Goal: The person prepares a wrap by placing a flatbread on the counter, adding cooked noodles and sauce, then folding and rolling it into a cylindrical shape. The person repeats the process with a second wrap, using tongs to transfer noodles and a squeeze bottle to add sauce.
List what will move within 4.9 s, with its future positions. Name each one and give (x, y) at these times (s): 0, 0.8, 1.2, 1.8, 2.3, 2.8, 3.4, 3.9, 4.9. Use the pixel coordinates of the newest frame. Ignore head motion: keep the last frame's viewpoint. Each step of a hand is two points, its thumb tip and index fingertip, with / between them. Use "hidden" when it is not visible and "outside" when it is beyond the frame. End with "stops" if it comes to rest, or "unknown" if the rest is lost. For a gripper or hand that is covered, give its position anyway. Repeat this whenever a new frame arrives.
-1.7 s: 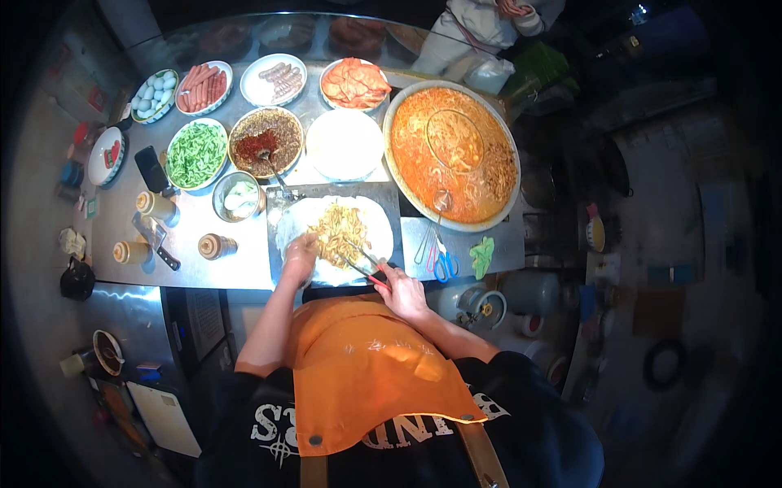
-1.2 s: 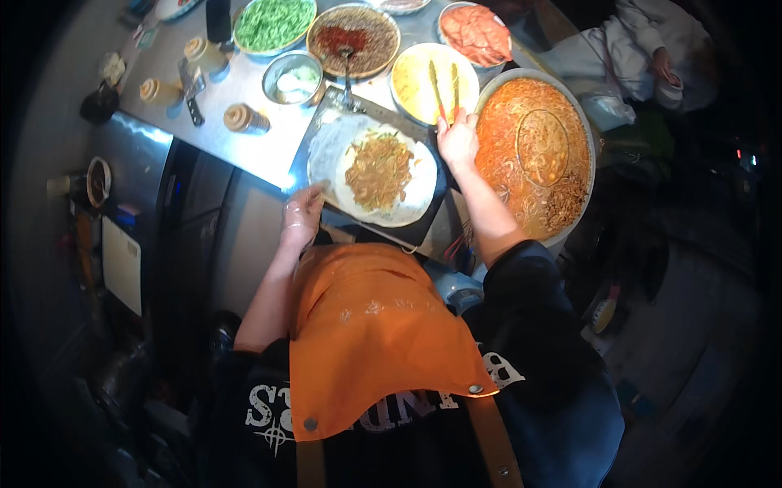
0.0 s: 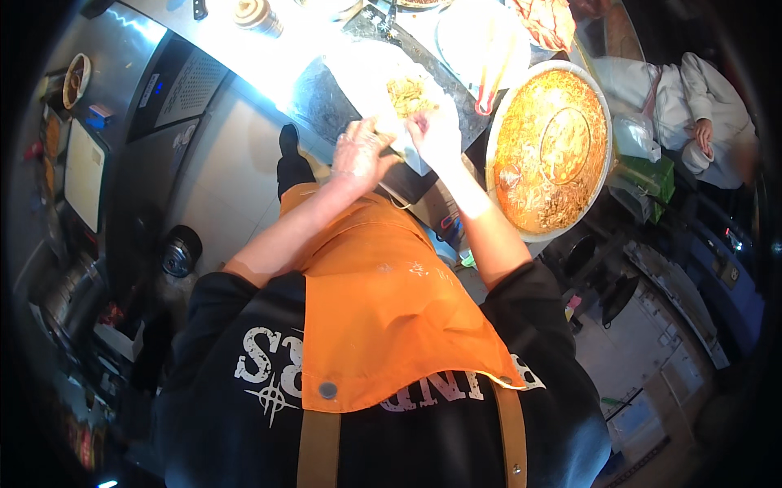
flatbread wrap with noodle filling: (397, 98) (396, 95) (377, 80) (378, 82) (371, 79) (368, 71) (380, 60) stops
left hand: (392, 156)/(391, 133) (389, 137)/(391, 126) (394, 142)/(396, 135) (385, 139)/(380, 117) (378, 111)/(368, 101) (362, 107)/(335, 86) (368, 65)/(368, 43) (356, 64)/(374, 44) (302, 152)/(293, 145)
right hand: (409, 118)/(414, 117) (453, 140)/(456, 141) (384, 100)/(391, 100) (428, 92)/(415, 80) (414, 87)/(392, 65) (377, 109)/(357, 88) (402, 74)/(400, 46) (391, 131)/(402, 116) (276, 228)/(281, 216)

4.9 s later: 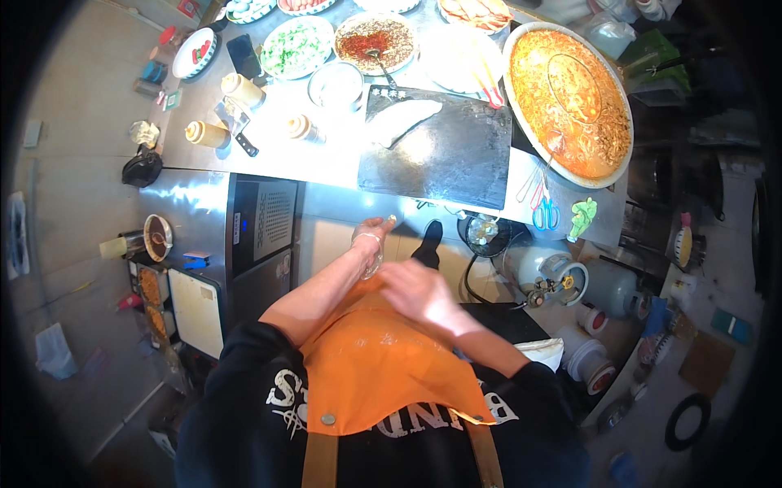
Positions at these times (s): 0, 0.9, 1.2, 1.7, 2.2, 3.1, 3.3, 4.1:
clear plastic bag: hidden hidden hidden hidden (452, 246) (363, 213) (366, 210) (368, 240)
left hand: (393, 221)/(383, 222) (385, 310)/(388, 287) (343, 323)/(343, 310) (311, 306)/(310, 302) (364, 278)/(360, 273) (329, 208)/(340, 202) (325, 219)/(301, 198) (322, 211)/(327, 216)
right hand: (400, 279)/(400, 267) (424, 215)/(429, 209) (429, 206)/(435, 204) (562, 234)/(562, 239) (424, 258)/(426, 258) (399, 229)/(395, 224) (386, 230)/(393, 238) (385, 252)/(421, 224)

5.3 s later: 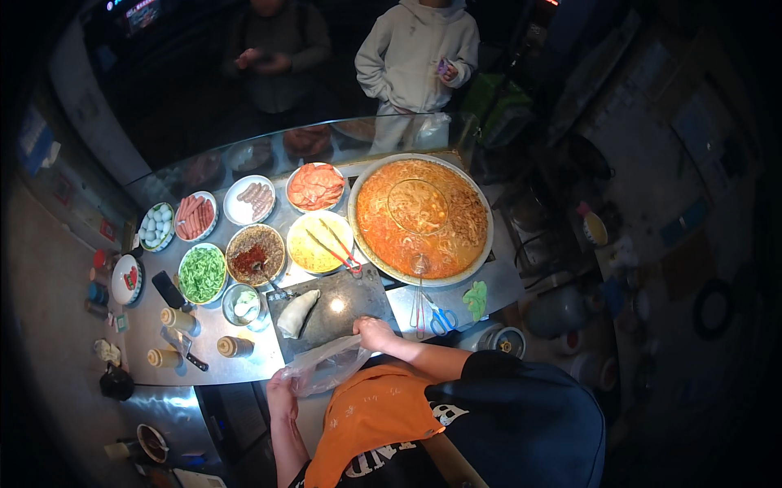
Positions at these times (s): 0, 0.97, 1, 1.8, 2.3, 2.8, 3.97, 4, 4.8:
flatbread wrap with noodle filling: (297, 314) (297, 314) (297, 314) (297, 314) (285, 303) (314, 325) (198, 448) (199, 451) outside
clear plastic bag: (325, 365) (331, 372) (331, 367) (313, 321) (294, 307) (316, 334) (194, 428) (194, 432) (211, 486)
left hand: (291, 374)/(293, 368) (312, 392)/(311, 396) (319, 388)/(313, 391) (339, 338)/(313, 334) (310, 318)/(291, 300) (332, 335)/(327, 314) (189, 440)/(192, 424) (192, 445)/(194, 429) (233, 480)/(232, 471)
right hand: (361, 337)/(358, 333) (375, 347)/(372, 353) (372, 341)/(369, 347) (344, 316)/(331, 301) (305, 299)/(292, 291) (325, 312)/(304, 299) (170, 408)/(151, 391) (172, 411)/(147, 394) (181, 471)/(169, 473)

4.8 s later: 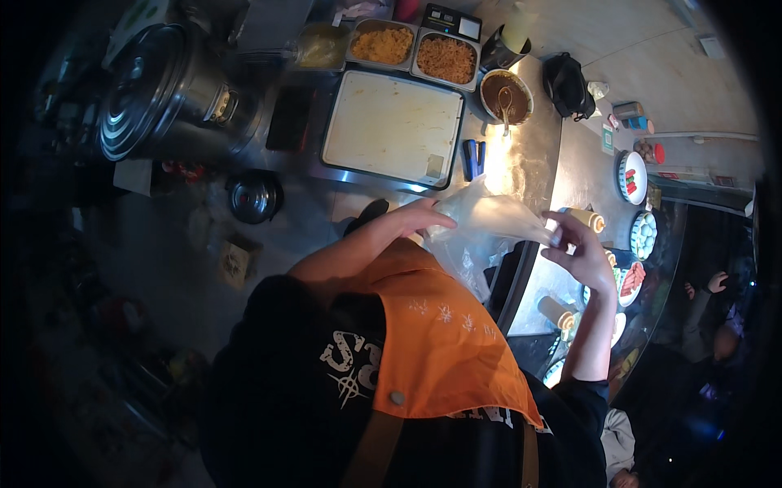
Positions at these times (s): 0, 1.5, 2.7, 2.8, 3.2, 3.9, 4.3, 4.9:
flatbread wrap with noodle filling: (437, 222) (369, 96) (368, 111) (368, 114) (356, 127) (353, 112) hidden hidden
clear plastic bag: (479, 226) (372, 111) (365, 124) (363, 126) (343, 132) (344, 117) hidden hidden
left hand: (452, 228)/(451, 213) (378, 125)/(380, 119) (356, 126)/(354, 123) (347, 130)/(343, 128) (319, 123)/(318, 121) (391, 276)/(397, 277) (387, 247)/(393, 244) (414, 312)/(418, 313)
right hand: (544, 248)/(542, 207) (377, 126)/(370, 120) (382, 124)/(384, 123) (378, 126)/(382, 126) (371, 114)/(372, 118) (435, 354)/(430, 358) (482, 363)/(479, 368) (413, 318)/(409, 320)

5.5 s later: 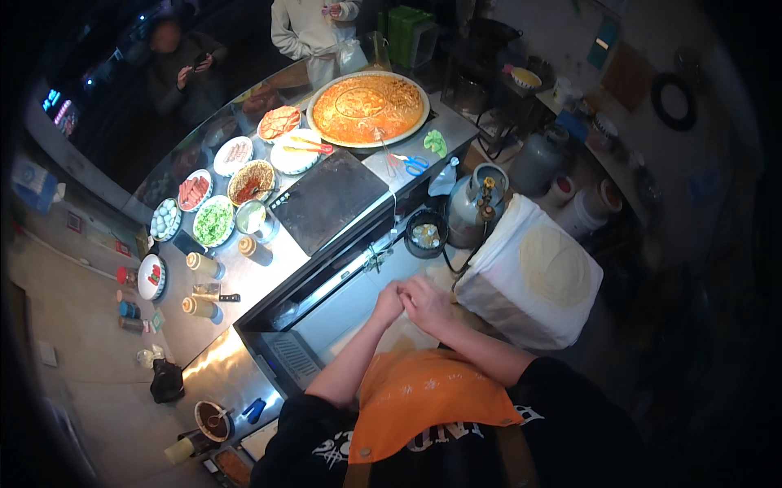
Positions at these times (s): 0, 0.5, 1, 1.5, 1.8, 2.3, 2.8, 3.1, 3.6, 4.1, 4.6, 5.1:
red-handled tongs: (308, 146) (308, 146) (308, 146) (305, 146) (319, 136) (373, 102) (371, 100) (378, 104) (320, 136) (311, 151) (311, 151) hidden
left hand: (411, 280)/(409, 285) (432, 226)/(450, 231) (393, 193)/(413, 203) (299, 236)/(310, 239) (286, 245)/(295, 246) (311, 218)/(318, 222) (319, 209)/(324, 215) (320, 206)/(324, 210) (309, 227)/(315, 231) (323, 222)/(330, 227) (434, 199)/(435, 201) (510, 267)/(508, 267)
right hand: (405, 296)/(408, 292) (443, 266)/(446, 264) (410, 243)/(412, 240) (319, 156)/(320, 144) (335, 141)/(340, 137) (376, 105)/(381, 111) (376, 103)/(382, 108) (385, 110)/(390, 115) (331, 144)/(337, 137) (357, 184)/(356, 184) (549, 313)/(551, 314) (560, 294)/(561, 295)

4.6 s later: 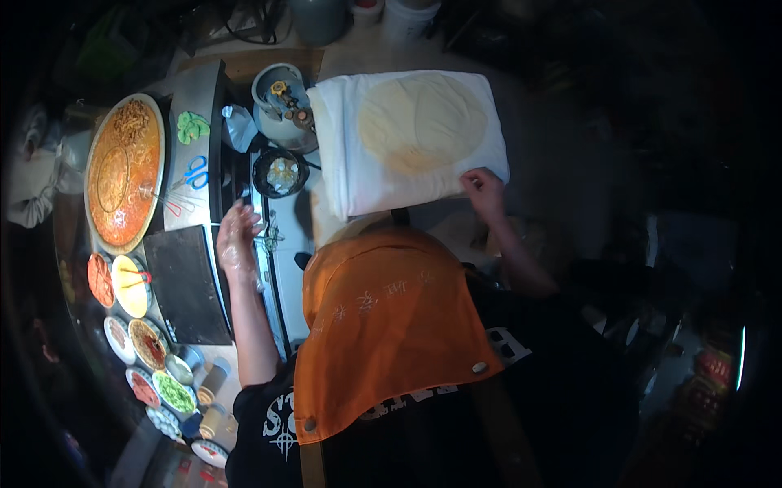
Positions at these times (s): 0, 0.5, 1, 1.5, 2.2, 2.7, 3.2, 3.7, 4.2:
plain thin flatbread: (423, 123) (423, 123) (419, 116) (419, 121) (417, 120) (411, 77) (416, 46) (258, 130) (159, 289)
left hand: (236, 212)/(241, 204) (375, 188)/(373, 184) (427, 159)/(419, 140) (417, 168)/(414, 148) (419, 155)/(412, 142) (400, 78)/(385, 79) (352, 45)/(347, 43) (207, 164)/(199, 170) (157, 321)/(155, 325)
right hand: (458, 178)/(461, 177) (455, 146)/(457, 145) (448, 145)/(450, 144) (450, 135)/(449, 131) (438, 112)/(436, 112) (428, 56)/(420, 50) outside (311, 66)/(313, 50) (140, 256)/(139, 237)

